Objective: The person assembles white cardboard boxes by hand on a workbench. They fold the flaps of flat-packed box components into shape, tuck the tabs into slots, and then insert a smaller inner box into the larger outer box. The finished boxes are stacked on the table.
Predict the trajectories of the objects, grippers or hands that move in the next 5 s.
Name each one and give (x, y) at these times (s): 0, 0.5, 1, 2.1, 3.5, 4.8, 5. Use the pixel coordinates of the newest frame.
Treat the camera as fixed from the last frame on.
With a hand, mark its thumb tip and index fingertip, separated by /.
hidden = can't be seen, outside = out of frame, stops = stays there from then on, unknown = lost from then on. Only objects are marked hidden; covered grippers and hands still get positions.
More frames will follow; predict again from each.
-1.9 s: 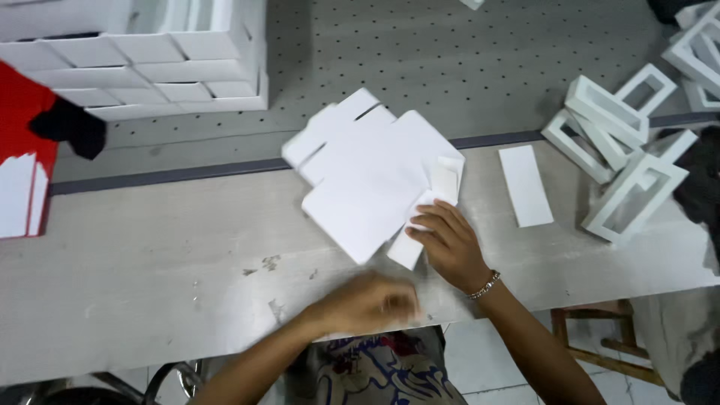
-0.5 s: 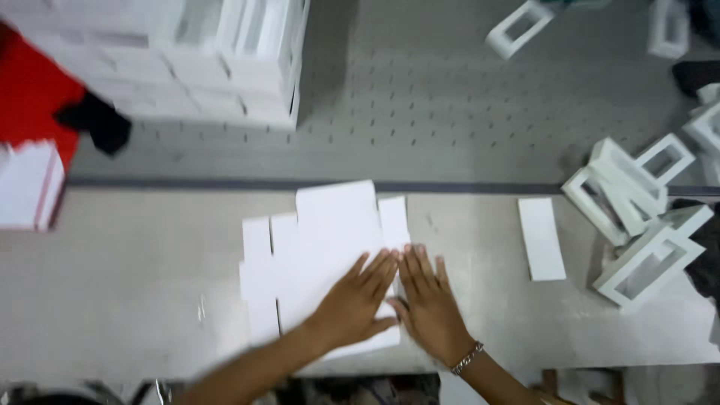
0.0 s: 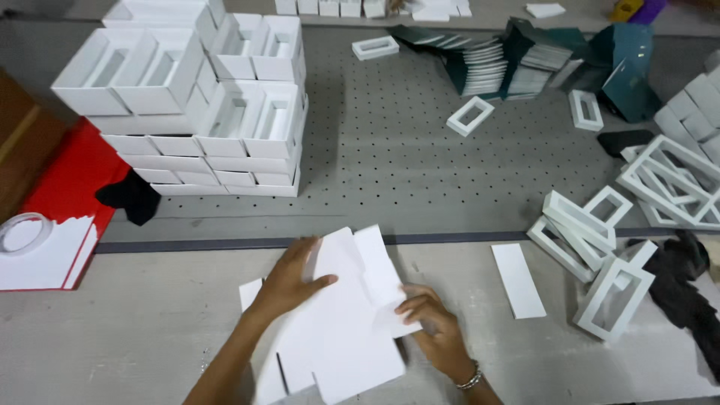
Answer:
white die-cut cardboard box blank: (335, 317) (354, 286) (357, 296) (360, 298) (377, 251) (373, 243) (371, 241)
left hand: (335, 277)/(317, 238) (306, 272)/(296, 260) outside/(358, 341) (375, 381)/(373, 327) (367, 293)/(377, 281) (369, 268)/(376, 249) (383, 294)/(376, 235)
right hand: (411, 325)/(406, 325) outside/(364, 307) (389, 342)/(379, 322) (357, 390)/(371, 320) (391, 302)/(392, 282) (386, 267)/(381, 244) (370, 305)/(377, 236)

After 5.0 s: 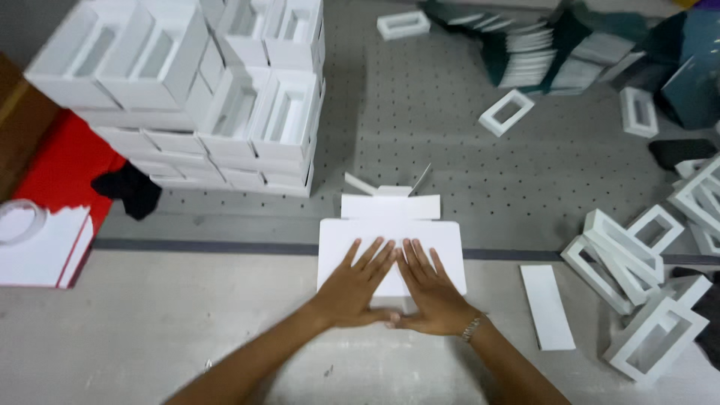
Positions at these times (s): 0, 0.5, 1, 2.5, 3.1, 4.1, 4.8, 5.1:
white die-cut cardboard box blank: (390, 256) (389, 260) (423, 295) (422, 298) (376, 253) (396, 308) (392, 308) (390, 311)
left hand: (400, 320)/(397, 251) (401, 295)/(400, 257) (359, 305)/(375, 300) (366, 296)/(361, 268) (371, 302)/(361, 289) (424, 333)/(440, 318) (413, 340)/(431, 339) (410, 354)/(438, 330)
right hand: (384, 326)/(396, 249) (389, 318)/(399, 252) (395, 338)/(388, 314) (373, 297)/(381, 268) (377, 340)/(368, 329) (445, 363)/(441, 349) (443, 337)/(464, 319) (440, 333)/(463, 306)

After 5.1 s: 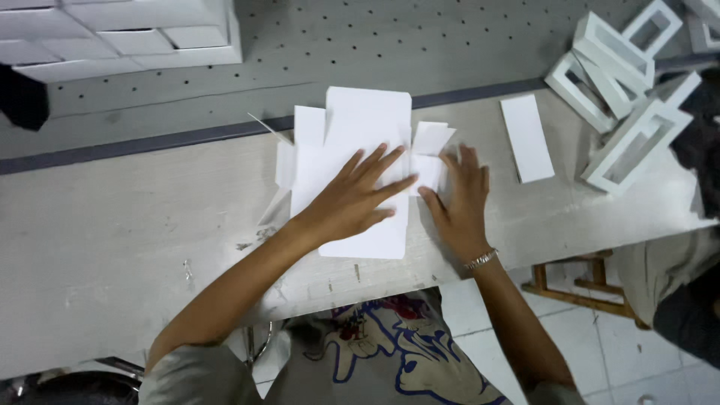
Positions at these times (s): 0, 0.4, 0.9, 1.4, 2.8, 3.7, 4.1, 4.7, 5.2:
white die-cut cardboard box blank: (363, 174) (358, 176) (355, 192) (363, 208) (360, 194) (358, 181) (353, 170) stops
left hand: (391, 212)/(417, 181) (342, 265)/(338, 197) (361, 275)/(362, 236) (357, 305)/(367, 259) (333, 216)/(340, 184) (334, 228)/(341, 225) (325, 240)/(337, 223) (336, 213)/(341, 202) (357, 260)/(348, 205)
right hand: (420, 186)/(441, 153) (366, 291)/(353, 220) (377, 220)/(369, 197) (398, 295)/(385, 246) (378, 203)/(386, 163) (410, 209)/(409, 209) (398, 238)/(377, 217) (381, 206)/(380, 185) (356, 255)/(348, 204)

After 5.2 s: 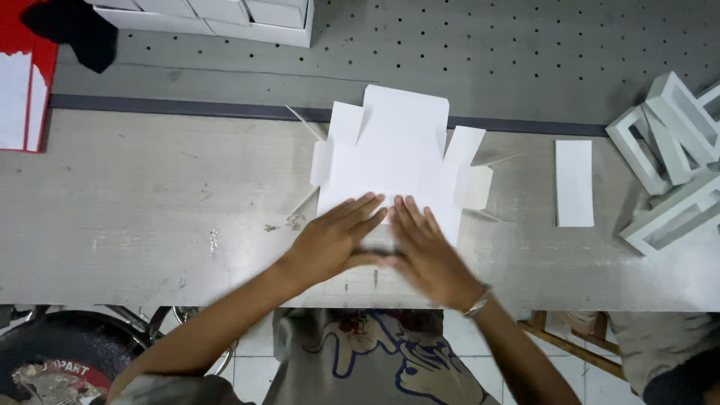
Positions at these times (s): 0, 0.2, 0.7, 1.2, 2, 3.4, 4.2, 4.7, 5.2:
white die-cut cardboard box blank: (396, 175) (396, 175) (394, 175) (395, 173) (387, 171) (397, 154) (414, 154) (416, 141) (410, 146)
left hand: (385, 269)/(387, 212) (372, 272)/(371, 210) (375, 222)/(380, 208) (373, 185)/(390, 159) (373, 201)/(387, 189) (362, 219)/(395, 195) (354, 206)/(372, 184) (378, 167)/(368, 126) (393, 179)/(411, 162)
right hand: (383, 262)/(387, 211) (408, 264)/(415, 215) (409, 227)/(404, 204) (411, 187)/(417, 164) (448, 248)/(474, 144) (469, 249)/(475, 233) (457, 208)/(439, 183) (451, 176)/(443, 159) (439, 161)/(466, 110)

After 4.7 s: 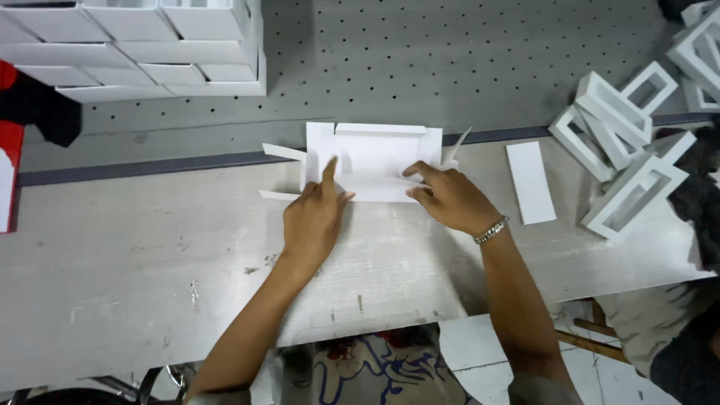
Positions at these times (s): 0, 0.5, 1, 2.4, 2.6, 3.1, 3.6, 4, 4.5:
white die-cut cardboard box blank: (377, 166) (373, 171) (377, 172) (375, 182) (375, 181) (372, 180) (372, 174) stops
left hand: (345, 196)/(329, 159) (363, 204)/(378, 186) (395, 257)/(383, 190) (351, 222)/(356, 193) (350, 219)/(362, 205) (374, 299)/(373, 215) (367, 228)/(367, 208) (349, 197)/(356, 181) (382, 240)/(367, 181)
right hand: (415, 194)/(406, 178) (402, 181)/(417, 132) (388, 236)/(387, 193) (401, 227)/(405, 202) (397, 223)/(394, 211) (357, 282)/(370, 217) (388, 230)/(384, 204) (397, 197)/(390, 174) (374, 239)/(383, 166)

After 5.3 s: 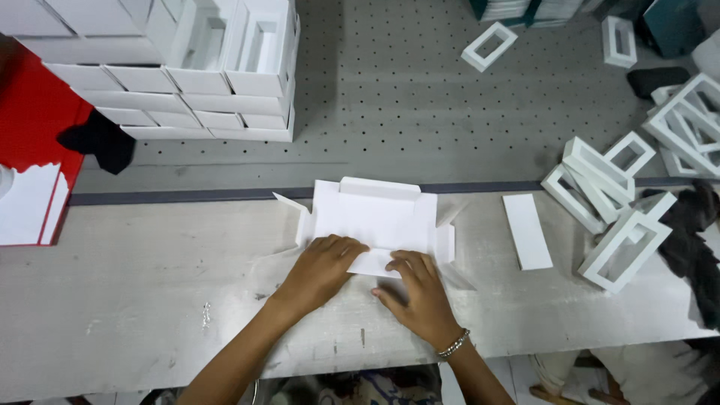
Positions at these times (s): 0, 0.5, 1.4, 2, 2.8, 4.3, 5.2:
left hand: (346, 268)/(366, 249) (298, 277)/(298, 256) (321, 307)/(337, 270) (319, 252)/(319, 249) (357, 253)/(366, 249) (360, 255)/(367, 257) (337, 267)/(367, 254)
right hand: (374, 292)/(387, 270) (472, 261)/(454, 260) (449, 258)/(449, 251) (437, 256)/(437, 252) (406, 254)/(399, 242) (401, 260)/(389, 255) (409, 274)/(391, 258)

